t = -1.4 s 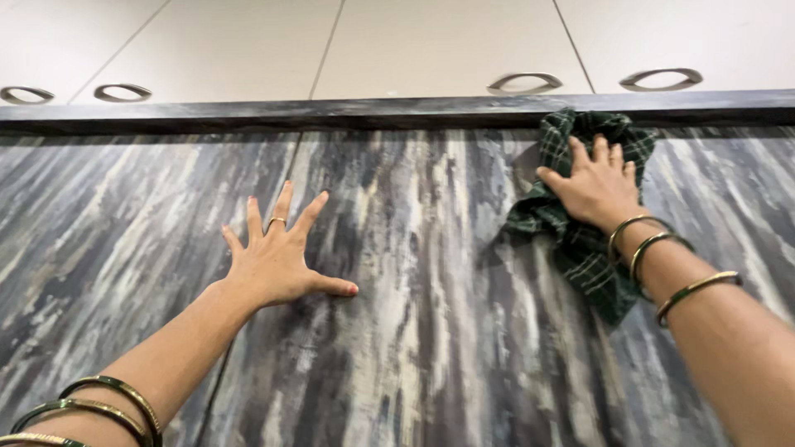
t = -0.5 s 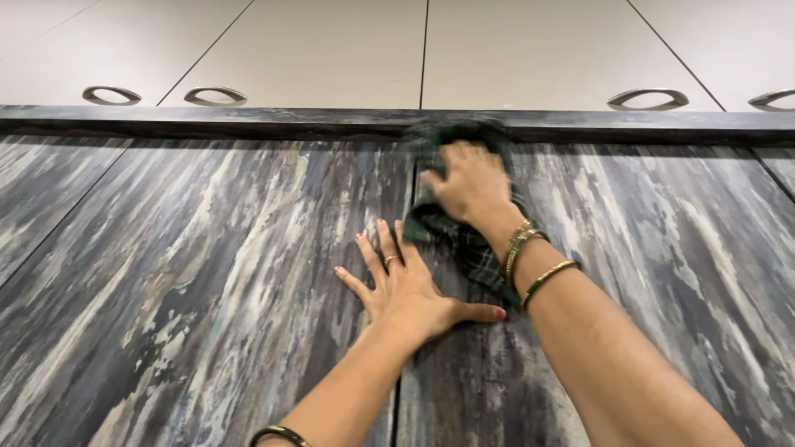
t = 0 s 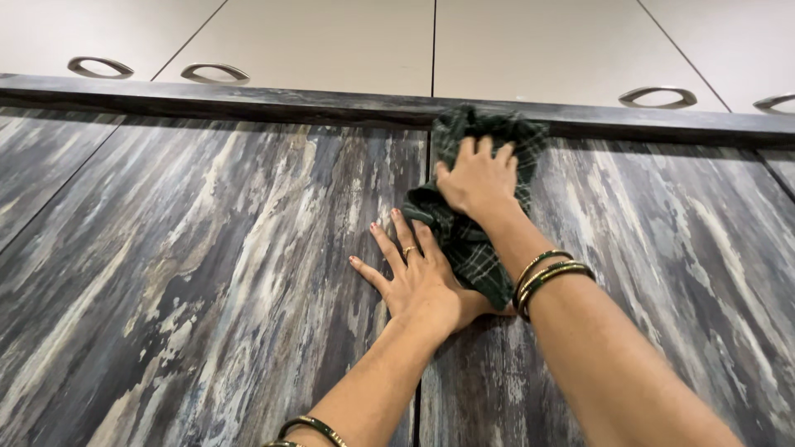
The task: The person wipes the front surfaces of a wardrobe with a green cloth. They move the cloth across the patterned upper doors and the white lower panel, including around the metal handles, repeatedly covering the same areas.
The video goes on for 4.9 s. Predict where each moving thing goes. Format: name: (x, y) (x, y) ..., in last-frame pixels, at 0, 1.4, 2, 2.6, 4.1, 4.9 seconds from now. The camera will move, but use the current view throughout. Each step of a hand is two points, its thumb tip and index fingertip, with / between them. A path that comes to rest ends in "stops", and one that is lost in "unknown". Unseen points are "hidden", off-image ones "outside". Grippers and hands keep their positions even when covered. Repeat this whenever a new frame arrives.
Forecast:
green checked cloth: (482, 196) (766, 280) (674, 245) (483, 264) (534, 332) outside
left hand: (517, 311)/(407, 217) (652, 321)/(539, 219) (606, 342)/(499, 229) (482, 354)/(372, 252) (498, 392)/(439, 262) outside/(634, 315)
right hand: (438, 169)/(468, 140) (712, 265)/(715, 219) (626, 223)/(629, 181) (442, 282)/(426, 230) (497, 353)/(476, 293) outside

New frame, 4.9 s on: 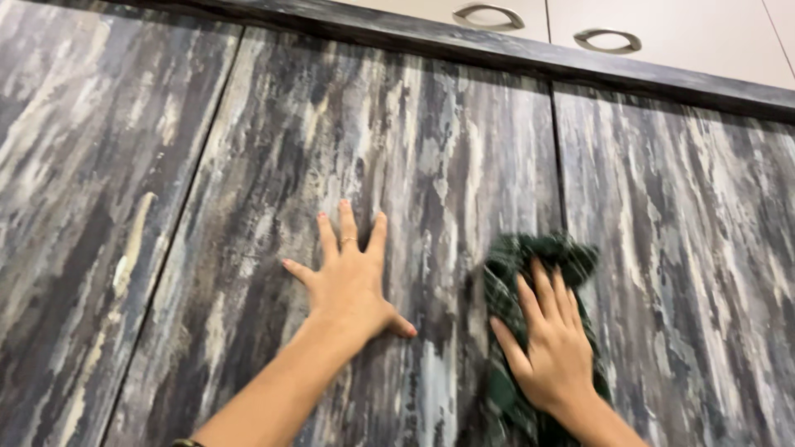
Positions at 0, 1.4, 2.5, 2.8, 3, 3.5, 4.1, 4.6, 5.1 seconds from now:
green checked cloth: (540, 329) (443, 255) (234, 279) (223, 296) (232, 361) (235, 365) (425, 340) (526, 279) outside
left hand: (412, 340)/(375, 212) (217, 361)/(139, 232) (162, 436)/(39, 306) (161, 438)/(41, 309) (157, 441)/(38, 310) (156, 440)/(37, 309) (165, 434)/(51, 307) outside/(260, 300) outside/(419, 352)
right hand: (496, 319)/(522, 271) (402, 259)/(406, 201) (200, 318)/(166, 260) (163, 322)/(154, 250) (203, 408)/(137, 354) (184, 391)/(182, 311) (377, 312)/(417, 261) (484, 251)/(521, 212) outside

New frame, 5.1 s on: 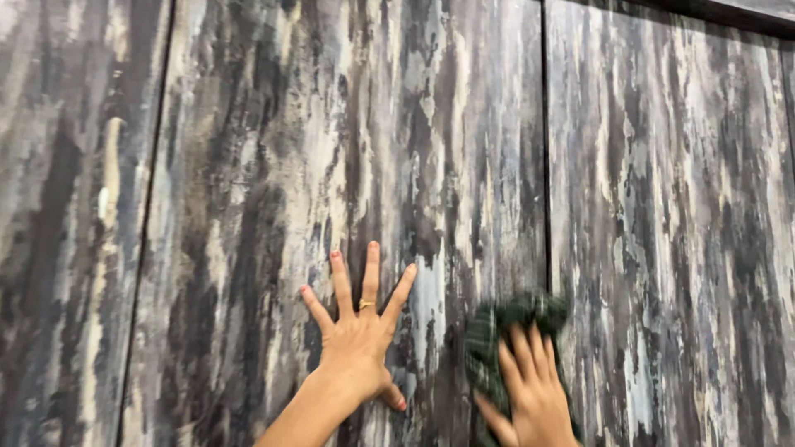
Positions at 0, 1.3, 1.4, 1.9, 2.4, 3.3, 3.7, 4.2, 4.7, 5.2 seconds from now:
green checked cloth: (515, 366) (509, 339) (512, 403) (466, 263) (472, 264) (294, 191) (238, 408) outside (274, 326) (505, 347)
left hand: (401, 413)/(408, 265) (401, 410)/(409, 266) (399, 412)/(407, 267) (409, 406)/(371, 263) outside/(98, 354) outside/(100, 389) outside/(43, 439) outside/(27, 442) outside/(23, 443) outside/(135, 422)
right hand: (478, 393)/(504, 338) (478, 330)/(511, 290) (473, 427)/(502, 384) (420, 247)/(455, 202) (433, 266)/(447, 211) (236, 207)/(248, 138) outside/(135, 433) outside (218, 324)/(249, 258) (459, 313)/(503, 290)

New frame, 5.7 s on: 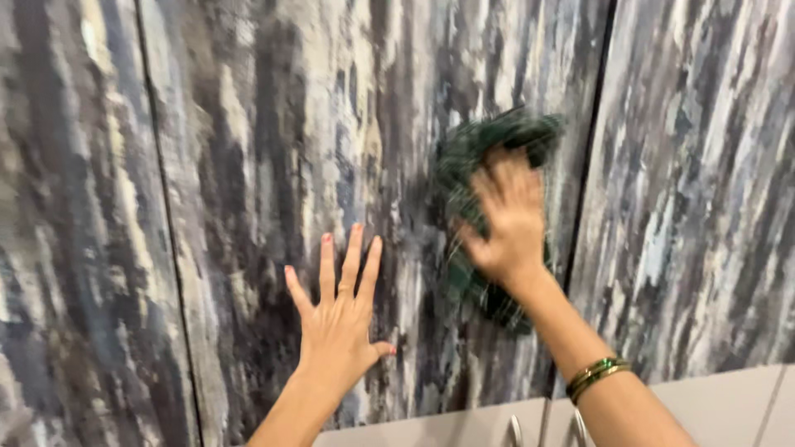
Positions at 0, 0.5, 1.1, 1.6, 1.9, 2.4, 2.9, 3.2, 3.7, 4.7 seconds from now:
green checked cloth: (491, 209) (521, 400) (517, 421) (462, 321) (476, 402) outside (278, 420) outside outside outside
left hand: (396, 355)/(377, 236) (427, 375)/(421, 261) (423, 394)/(414, 286) (382, 370)/(397, 293) (279, 438)/(194, 345) outside/(172, 399) outside/(170, 432) outside/(177, 433) outside/(183, 434) outside/(164, 435)
right hand: (453, 220)/(470, 168) (481, 418)/(507, 378) (480, 440)/(507, 396) (420, 328)/(450, 294) (434, 424)/(457, 377) outside outside/(225, 409) outside outside outside/(308, 441)

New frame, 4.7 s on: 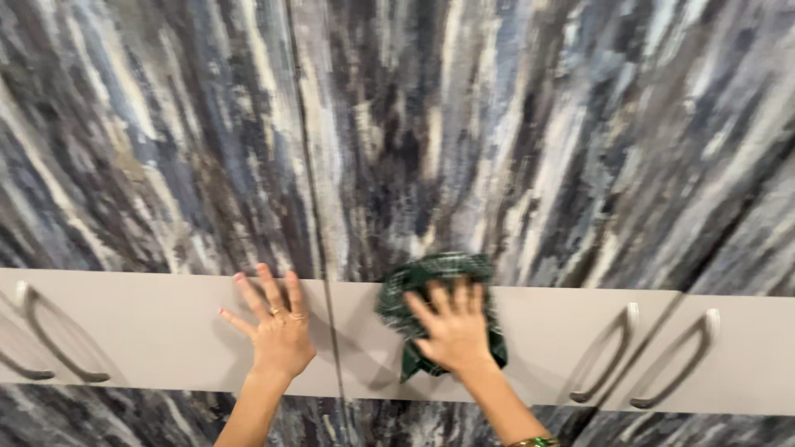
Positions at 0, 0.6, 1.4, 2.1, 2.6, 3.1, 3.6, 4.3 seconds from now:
green checked cloth: (443, 310) (551, 351) (607, 371) (576, 430) (701, 326) (636, 366) (620, 412) (619, 337)
left hand: (299, 329)/(289, 266) (502, 328)/(530, 267) (532, 343)/(546, 271) (532, 344)/(545, 268) (529, 345)/(542, 267) (529, 346)/(543, 268) stops
right hand: (416, 339)/(410, 293) (522, 377)/(541, 339) (591, 403)/(611, 357) outside/(584, 410) (692, 337)/(676, 291) (614, 393)/(609, 350) (607, 438)/(585, 398) (586, 350)/(606, 309)

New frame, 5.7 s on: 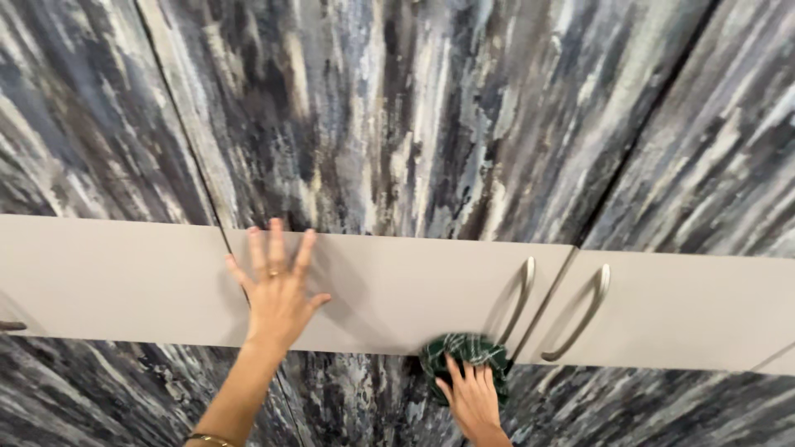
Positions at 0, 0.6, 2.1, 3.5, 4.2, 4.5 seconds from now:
green checked cloth: (465, 366) (415, 339) (322, 344) (480, 366) (542, 334) (478, 383)
left hand: (330, 300)/(309, 232) (256, 305)/(214, 232) (231, 318)/(239, 260) (352, 321)/(380, 272) (396, 340)/(413, 280) (394, 348)/(413, 282)
right hand: (439, 378)/(451, 349) (376, 357)/(359, 335) (312, 355)/(272, 347) (475, 390)/(450, 360) (521, 354)/(524, 326) (461, 392)/(483, 371)

